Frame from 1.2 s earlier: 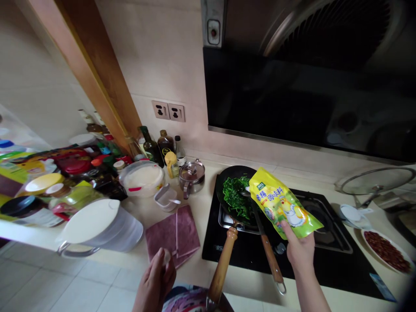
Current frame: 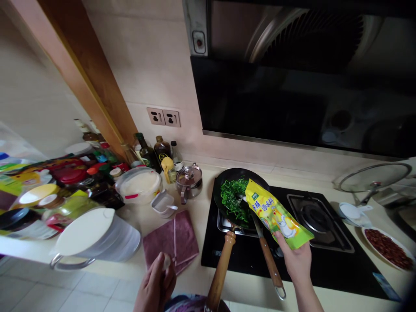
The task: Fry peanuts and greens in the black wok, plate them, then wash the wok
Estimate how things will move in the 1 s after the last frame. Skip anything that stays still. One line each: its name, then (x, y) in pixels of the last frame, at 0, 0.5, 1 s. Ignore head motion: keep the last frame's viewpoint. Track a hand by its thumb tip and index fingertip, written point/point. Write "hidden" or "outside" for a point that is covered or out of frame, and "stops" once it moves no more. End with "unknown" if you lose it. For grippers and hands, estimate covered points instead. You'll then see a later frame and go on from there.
left hand: (167, 254)/(166, 277) (170, 254)/(169, 274) (172, 256)/(173, 272)

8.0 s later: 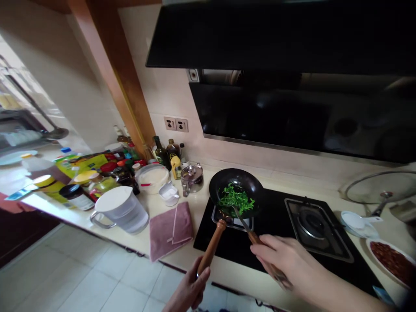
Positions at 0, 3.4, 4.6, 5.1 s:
metal spatula with wooden handle: (252, 237) (238, 220) stops
white shallow plate: outside outside hidden (190, 226)
chopped green peppers and garlic: outside outside hidden (195, 217)
left hand: (208, 262)/(203, 255) (241, 220)/(241, 213) unknown
right hand: (260, 257)/(249, 250) (308, 260)/(305, 254) unknown

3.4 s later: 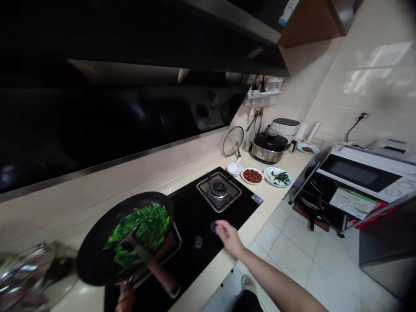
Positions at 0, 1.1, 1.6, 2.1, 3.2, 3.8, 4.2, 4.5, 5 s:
metal spatula with wooden handle: (150, 262) (150, 262) (152, 261) (162, 235) (174, 226) (174, 226) (174, 230) (172, 229) (172, 234)
white shallow plate: (278, 177) hidden hidden (64, 265) (70, 234) (68, 244) (60, 247) (50, 253) (63, 252)
chopped green peppers and garlic: (280, 178) hidden hidden (56, 263) hidden hidden hidden hidden hidden

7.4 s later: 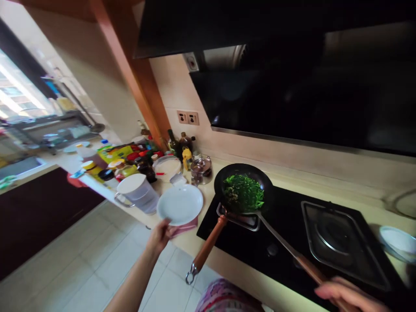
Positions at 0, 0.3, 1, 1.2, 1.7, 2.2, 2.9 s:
metal spatula with wooden handle: hidden (267, 217) (263, 197) (251, 227) (258, 200) (252, 232) (252, 202)

